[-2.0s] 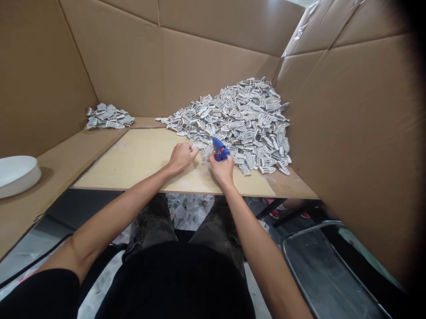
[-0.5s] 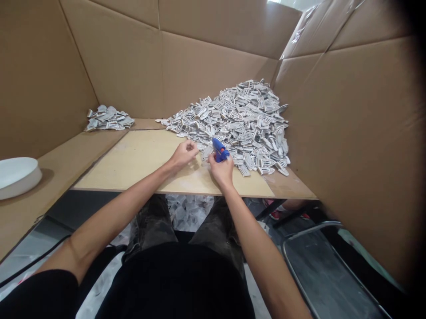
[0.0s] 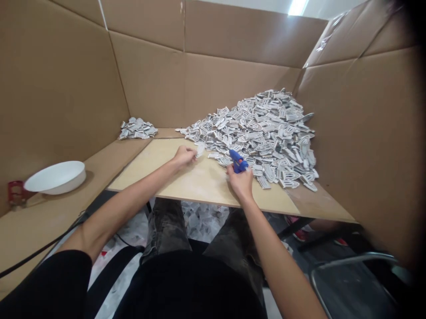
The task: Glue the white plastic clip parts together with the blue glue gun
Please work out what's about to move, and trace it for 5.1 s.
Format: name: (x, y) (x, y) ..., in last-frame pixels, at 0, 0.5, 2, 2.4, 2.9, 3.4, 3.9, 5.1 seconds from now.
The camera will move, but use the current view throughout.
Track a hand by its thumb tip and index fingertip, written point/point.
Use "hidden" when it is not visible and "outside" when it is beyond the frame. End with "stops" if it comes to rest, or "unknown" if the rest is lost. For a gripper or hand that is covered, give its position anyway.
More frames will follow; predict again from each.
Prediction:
right hand: (230, 164)/(232, 166) (225, 168)/(230, 169) (225, 164)/(231, 164) (226, 165)/(231, 164) (230, 162)/(233, 164) (228, 167)/(233, 167) (229, 162)/(233, 167) (221, 163)/(221, 166)

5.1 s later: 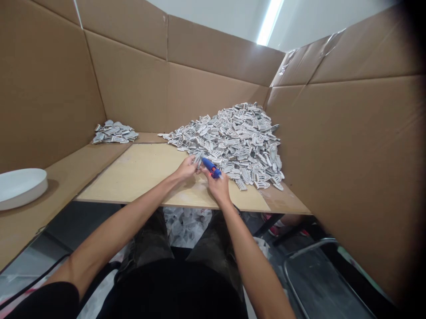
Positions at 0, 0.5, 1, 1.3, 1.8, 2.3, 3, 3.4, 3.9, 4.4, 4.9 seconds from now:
white plastic clip: (198, 161) (197, 162) (197, 161) (192, 165) (197, 165) (197, 166) (198, 166) (197, 165) (188, 160) (109, 116) hidden
left hand: (207, 163)/(201, 163) (204, 162)/(202, 161) (201, 161)/(196, 158) (195, 160)/(190, 162) (199, 160)/(197, 162) (199, 159)/(196, 163) (200, 159)/(196, 164) (202, 160)/(194, 165) (188, 159)/(186, 159) (126, 119)/(115, 121) (190, 160)/(195, 155)
right hand: (203, 169)/(203, 171) (202, 169)/(202, 172) (203, 171)/(204, 173) (207, 166)/(211, 175) (205, 166)/(207, 177) (205, 166)/(207, 177) (204, 167)/(207, 175) (202, 170)/(205, 173) (212, 164)/(215, 173) (209, 165)/(213, 175) (215, 174)/(217, 172)

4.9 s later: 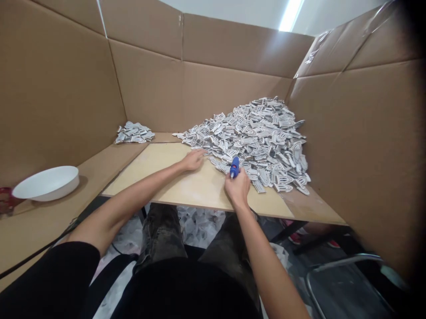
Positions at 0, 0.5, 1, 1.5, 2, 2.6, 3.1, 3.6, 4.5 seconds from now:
blue glue gun: (234, 167) (224, 171) (221, 172) (219, 176) (230, 166) (235, 161) (233, 161) (232, 161) (233, 164)
left hand: (203, 159)/(208, 155) (214, 164)/(214, 165) (206, 154)/(206, 152) (204, 155)/(203, 153) (213, 159)/(208, 155) (219, 165)/(216, 165) (220, 177)/(223, 172) (219, 179)/(223, 171) (213, 161)/(211, 161)
right hand: (230, 175)/(232, 172) (223, 181)/(223, 176) (222, 184)/(220, 178) (225, 185)/(219, 178) (224, 174)/(225, 172) (226, 167)/(228, 165) (224, 167)/(226, 166) (225, 169)/(226, 168) (226, 167)/(226, 172)

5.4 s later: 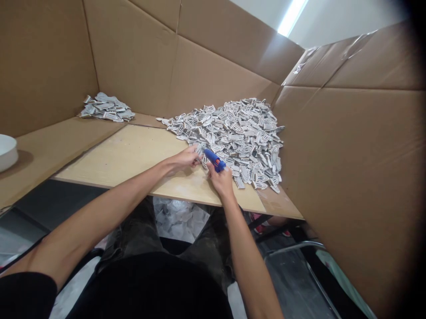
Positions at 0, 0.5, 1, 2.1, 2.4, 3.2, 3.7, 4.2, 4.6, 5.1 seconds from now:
left hand: (200, 160)/(201, 154) (202, 160)/(203, 150) (203, 159)/(204, 149) (199, 153)/(195, 152) (199, 147)/(196, 147) (199, 155)/(200, 152) stops
right hand: (207, 161)/(210, 172) (207, 161)/(211, 173) (207, 162)/(209, 171) (216, 158)/(218, 165) (210, 160)/(214, 168) (206, 162)/(208, 172) stops

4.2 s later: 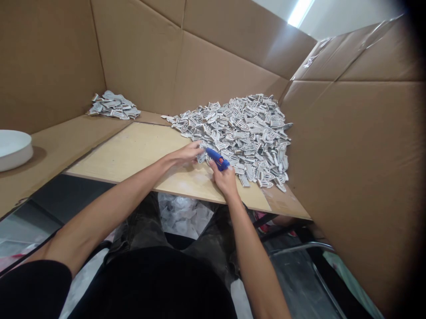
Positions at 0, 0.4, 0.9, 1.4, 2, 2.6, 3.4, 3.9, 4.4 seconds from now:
blue glue gun: (218, 159) (219, 159) (217, 159) (223, 156) (226, 157) stops
white plastic clip: (202, 152) (203, 151) (202, 152) (203, 153) (205, 157) (207, 165) (180, 142) hidden hidden
left hand: (205, 153)/(204, 150) (207, 153)/(204, 150) (206, 152)/(205, 150) (209, 154)/(206, 151) (211, 155)/(208, 153) (211, 164)/(205, 165) (182, 140)/(180, 142) (154, 117)/(151, 118) (171, 132)/(169, 128)
right hand: (210, 160)/(214, 171) (210, 160)/(214, 171) (209, 161)/(212, 170) (216, 158)/(218, 163) (215, 160)/(217, 161) (212, 161)/(217, 163) (220, 161)/(224, 166) (220, 164)/(224, 165) (220, 166)/(224, 165)

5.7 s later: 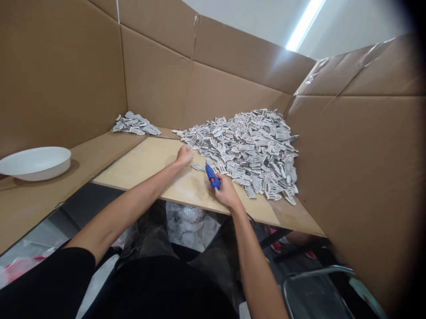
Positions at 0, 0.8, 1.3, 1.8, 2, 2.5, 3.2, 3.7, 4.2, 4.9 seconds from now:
blue glue gun: (212, 176) (230, 170) (228, 170) (228, 170) (231, 170) (232, 169) (227, 170) (227, 169) (227, 170) (215, 171)
white plastic clip: (198, 167) (213, 169) (214, 170) (217, 170) (217, 169) (207, 156) (210, 163) (210, 163) (210, 163) (211, 159)
left hand: (195, 152)/(193, 150) (215, 173)/(216, 170) (215, 177)/(216, 170) (218, 173)/(214, 170) (220, 172)/(214, 169) (214, 160)/(208, 158) (214, 168)/(212, 165) (215, 170)/(214, 166) (215, 170)/(214, 166) (218, 166)/(213, 164)
right hand: (212, 185)/(214, 184) (223, 170)/(223, 173) (221, 172)/(223, 172) (221, 171)/(225, 173) (224, 171)/(228, 173) (225, 167)/(225, 176) (222, 168)/(219, 180) (221, 168)/(220, 181) (220, 169)/(220, 180) (216, 177)/(216, 177)

